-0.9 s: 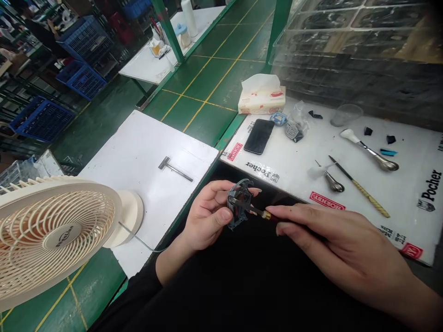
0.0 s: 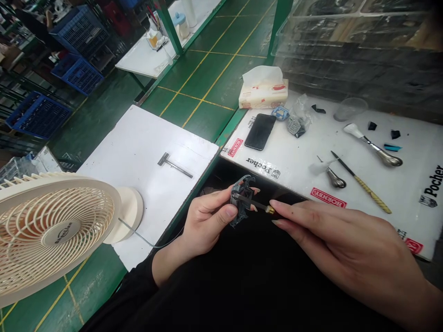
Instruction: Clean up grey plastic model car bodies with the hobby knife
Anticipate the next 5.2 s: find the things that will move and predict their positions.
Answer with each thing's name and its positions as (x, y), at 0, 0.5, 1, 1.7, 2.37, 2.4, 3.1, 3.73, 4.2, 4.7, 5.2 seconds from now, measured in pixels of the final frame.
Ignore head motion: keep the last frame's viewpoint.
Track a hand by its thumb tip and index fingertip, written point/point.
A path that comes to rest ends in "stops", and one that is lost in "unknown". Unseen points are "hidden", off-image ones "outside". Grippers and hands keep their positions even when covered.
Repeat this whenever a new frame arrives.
grey plastic model car part: (242, 199) (240, 199) (239, 200) (238, 202) (238, 203) (238, 202) (223, 201) (227, 215) (231, 215) (235, 211) (233, 210)
hobby knife with brass collar: (270, 209) (267, 210) (267, 211) (266, 213) (265, 215) (265, 214) (257, 214) (260, 220) (266, 225) stops
left hand: (231, 206)/(241, 186) (231, 208)/(241, 187) (231, 209)/(242, 189) (232, 212)/(243, 192) (232, 212)/(244, 192) (230, 210)/(241, 190) (233, 218)/(213, 210) (239, 228)/(223, 226) (245, 230)/(227, 227) (248, 227)/(233, 224) (246, 220)/(233, 223)
right hand: (287, 220)/(266, 208) (285, 219)/(267, 212) (283, 219)/(266, 210) (282, 221)/(265, 212) (276, 221)/(261, 214) (277, 220)/(262, 212) (284, 229)/(260, 212) (290, 243)/(269, 227) (287, 239)/(271, 226) (289, 235)/(273, 219) (295, 243)/(280, 224)

